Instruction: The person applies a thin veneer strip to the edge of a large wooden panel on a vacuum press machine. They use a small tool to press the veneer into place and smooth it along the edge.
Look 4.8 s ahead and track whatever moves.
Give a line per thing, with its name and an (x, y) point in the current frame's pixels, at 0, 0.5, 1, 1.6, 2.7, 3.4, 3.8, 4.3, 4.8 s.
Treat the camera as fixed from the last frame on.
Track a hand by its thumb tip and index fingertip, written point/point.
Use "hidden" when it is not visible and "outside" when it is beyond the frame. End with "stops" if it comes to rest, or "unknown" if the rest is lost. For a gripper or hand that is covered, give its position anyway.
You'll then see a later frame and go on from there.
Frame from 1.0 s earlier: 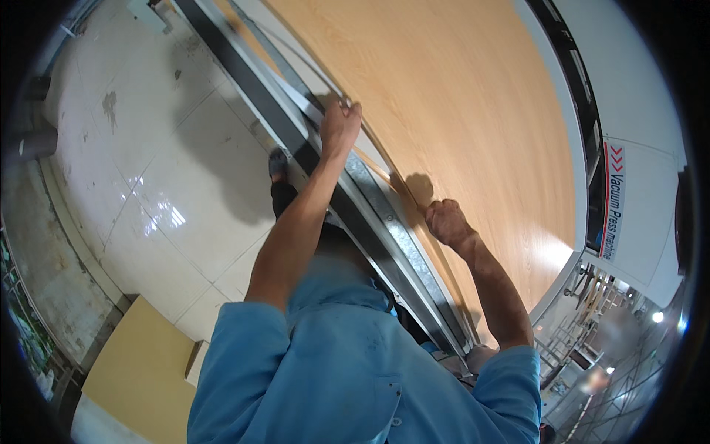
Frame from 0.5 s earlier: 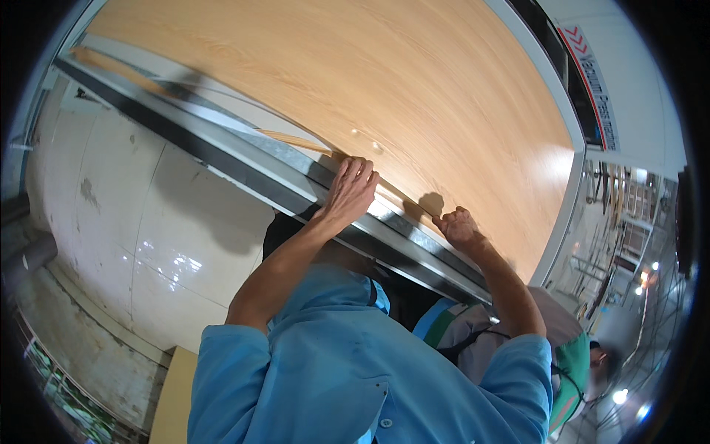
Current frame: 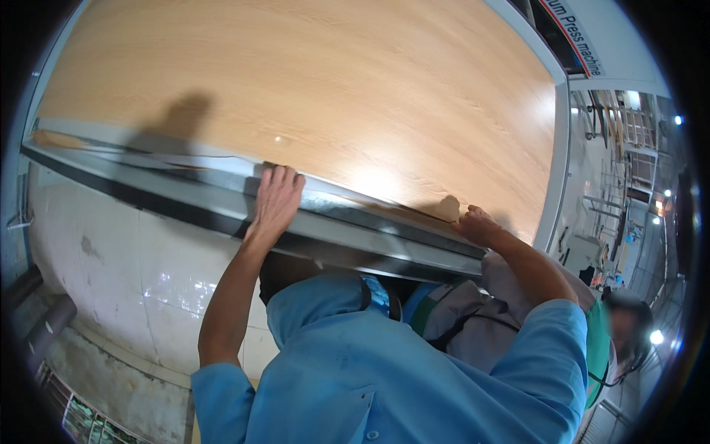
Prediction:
long wood-grain veneer strip: (308, 179) (295, 213) (302, 245) (330, 262) (374, 268) (392, 260) (386, 258) (403, 242) (403, 242)
small metal utility knife: (456, 223) (473, 234) (487, 243) (502, 255) (518, 265) (537, 275) (551, 278) (494, 257) (488, 252)
left hand: (295, 189)/(297, 179) (285, 208)/(293, 197) (277, 231)/(287, 220) (247, 239)/(257, 227) (220, 239)/(232, 218) (267, 234)/(280, 224) (279, 249)/(287, 241) (384, 208)/(391, 197) (429, 184)/(429, 176)
right hand: (463, 230)/(461, 228) (475, 240)/(475, 239) (493, 249)/(493, 249) (503, 263)/(505, 263) (521, 269)/(520, 269) (528, 278)/(526, 280) (545, 277)/(543, 276) (490, 252)/(493, 250) (489, 249)/(491, 251)

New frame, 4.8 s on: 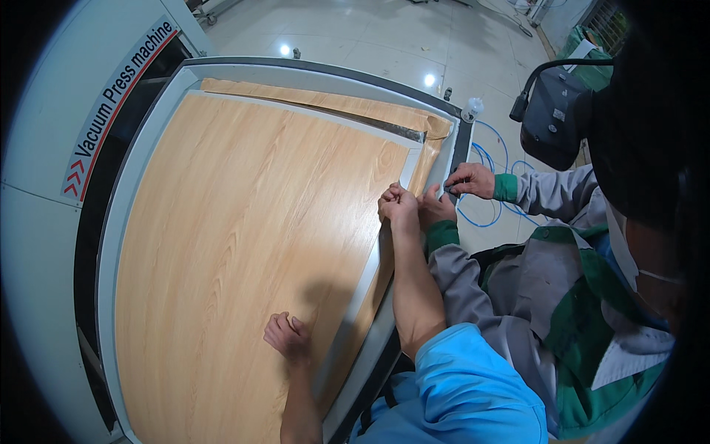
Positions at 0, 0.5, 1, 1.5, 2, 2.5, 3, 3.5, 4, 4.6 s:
small metal utility knife: (397, 188) (397, 187) (400, 180) (403, 168) (406, 164) (377, 192) (338, 230) (348, 277) (305, 425) outside
left hand: (292, 318)/(285, 314) (293, 320)/(284, 316) (293, 321)/(284, 317) (294, 322)/(286, 317) (295, 321)/(287, 317) (297, 322)/(288, 317) (298, 319)/(290, 314) (333, 378)/(323, 371) outside outside
right hand: (393, 185)/(396, 184) (394, 185)/(394, 182) (399, 180)/(399, 174) (403, 172)/(403, 165) (407, 167)/(405, 160) (438, 141)/(433, 137) (341, 243)/(337, 241) (352, 290)/(347, 287) (309, 425)/(315, 423) outside

